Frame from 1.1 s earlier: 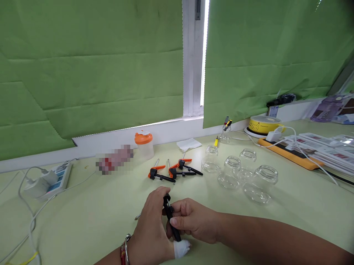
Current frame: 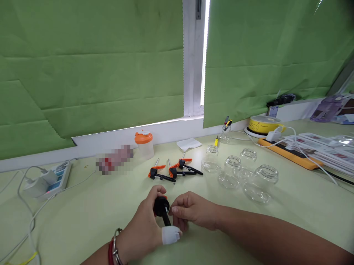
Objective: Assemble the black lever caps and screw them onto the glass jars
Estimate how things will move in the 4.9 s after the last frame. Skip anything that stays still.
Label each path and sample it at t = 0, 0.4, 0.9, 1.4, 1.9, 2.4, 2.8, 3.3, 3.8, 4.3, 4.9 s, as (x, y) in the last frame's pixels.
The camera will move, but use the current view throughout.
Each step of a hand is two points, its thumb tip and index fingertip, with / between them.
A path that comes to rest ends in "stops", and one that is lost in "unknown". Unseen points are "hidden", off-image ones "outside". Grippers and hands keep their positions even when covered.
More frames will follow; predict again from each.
black cap with orange lever and metal spout: (162, 208) (159, 226) (161, 227) (160, 226) (163, 229) (166, 234) (166, 236) stops
left hand: (176, 231)/(167, 195) (167, 205)/(166, 206) (166, 203)/(167, 206) (164, 205)/(167, 207) (169, 208)/(170, 210) (173, 211)/(176, 214) (175, 218)/(178, 214) (175, 219)/(179, 211) (177, 219)/(179, 212) stops
right hand: (171, 210)/(175, 221) (180, 192)/(173, 184) (182, 193)/(181, 195) (182, 196)/(182, 198) (174, 204)/(171, 204) (172, 219)/(170, 219) (169, 226)/(168, 223) (170, 228)/(170, 222) (172, 231)/(171, 221) stops

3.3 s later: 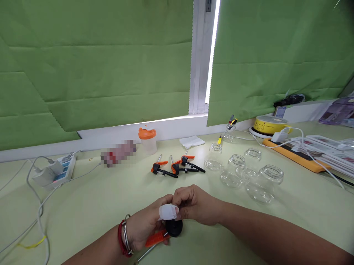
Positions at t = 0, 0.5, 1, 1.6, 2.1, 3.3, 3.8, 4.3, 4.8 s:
right hand: (175, 221)/(174, 215) (177, 224)/(175, 215) (177, 227)/(177, 216) (177, 225)/(178, 215) (177, 225)/(178, 215) (177, 228)/(179, 214) stops

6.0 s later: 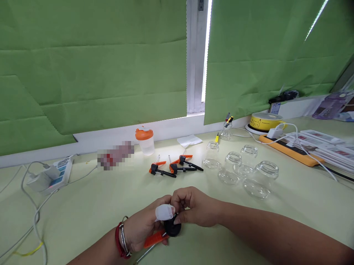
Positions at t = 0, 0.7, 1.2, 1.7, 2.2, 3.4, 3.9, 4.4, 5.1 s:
black cap with orange lever and metal spout: (169, 228) (169, 228) (169, 228) (168, 228) (169, 229) (168, 228) (169, 227) (166, 213) (166, 213)
left hand: (175, 209)/(179, 210) (175, 209)/(181, 210) (175, 208)/(181, 211) (175, 209)/(180, 210) (175, 209)/(181, 211) (174, 208)/(178, 211) (176, 208)/(180, 212) (183, 238)/(173, 208) (185, 239)/(174, 205)
right hand: (175, 227)/(177, 214) (175, 228)/(176, 215) (174, 230)/(175, 214) (175, 227)/(174, 216) (174, 230)/(175, 215) (175, 227)/(177, 213) (174, 229)/(177, 214) (175, 220)/(176, 212) (175, 218)/(174, 218)

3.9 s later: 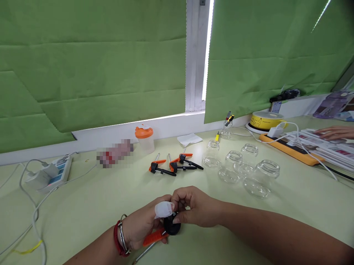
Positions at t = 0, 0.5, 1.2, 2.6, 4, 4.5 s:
black cap with orange lever and metal spout: (169, 226) (166, 212) (166, 212) (166, 215) (170, 209) (170, 202)
left hand: (176, 206)/(180, 210) (183, 237)/(173, 207) (186, 238)/(174, 204) (184, 242)/(173, 206) (182, 236)/(173, 189) (183, 230)/(172, 184)
right hand: (174, 228)/(177, 213) (175, 218)/(176, 210) (175, 216)/(174, 216) (175, 216)/(175, 219) (171, 212)/(180, 223) (171, 213)/(177, 215)

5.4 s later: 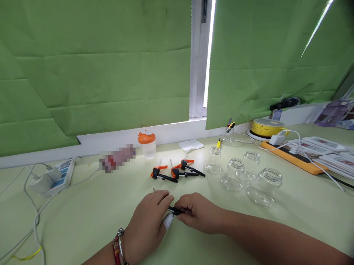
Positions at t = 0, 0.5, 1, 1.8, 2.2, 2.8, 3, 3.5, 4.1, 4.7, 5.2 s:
black cap with orange lever and metal spout: (171, 209) (170, 205) (140, 175) (143, 179) (143, 179) (142, 179) (142, 179) (143, 179) (143, 180) (143, 176) (143, 176)
black cap with orange lever and metal spout: (189, 166) (189, 166) (189, 166) (189, 166) (189, 166) (189, 166) (189, 166) (190, 167) (190, 166) (180, 168) (172, 182)
left hand: (159, 218)/(176, 201) (154, 213)/(173, 207) (135, 179)/(144, 173) (137, 184)/(149, 178) (136, 185)/(147, 171) (138, 185)/(137, 168) (138, 185)/(138, 169) (139, 184)/(140, 170) (139, 186)/(138, 168) (140, 177)/(137, 165) (154, 180)/(153, 170)
right hand: (182, 218)/(183, 220) (180, 209)/(176, 205) (197, 175)/(190, 166) (200, 173)/(190, 168) (202, 176)/(192, 171) (201, 178)/(192, 175) (202, 176)/(193, 173) (200, 176)/(193, 171) (200, 174)/(195, 170) (195, 177)/(189, 174) (191, 187)/(183, 188)

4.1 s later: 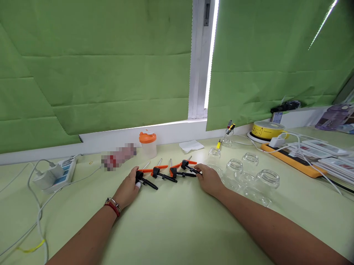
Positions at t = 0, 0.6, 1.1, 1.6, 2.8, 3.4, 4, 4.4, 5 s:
black cap with orange lever and metal spout: (189, 166) (180, 168) (171, 180) (169, 186) (163, 187) (158, 186) (157, 185) (156, 185) (161, 191)
clear glass jar: (232, 174) (232, 174) (232, 174) (232, 174) (206, 186) (192, 185) (198, 180) (196, 179) (188, 192)
left hand: (139, 184)/(139, 167) (141, 176)/(138, 164) (155, 178)/(154, 169) (159, 180)/(159, 184) (162, 181)/(162, 183) (159, 180)/(160, 182) (158, 179)/(159, 181) (157, 180)/(158, 178) (162, 183)/(162, 187)
right hand: (199, 174)/(194, 170) (195, 177)/(188, 174) (190, 186)/(183, 187) (191, 191)/(182, 190) (203, 184)/(202, 167) (201, 204)/(190, 181) (206, 192)/(194, 171) (211, 185)/(196, 168) (201, 203)/(187, 180)

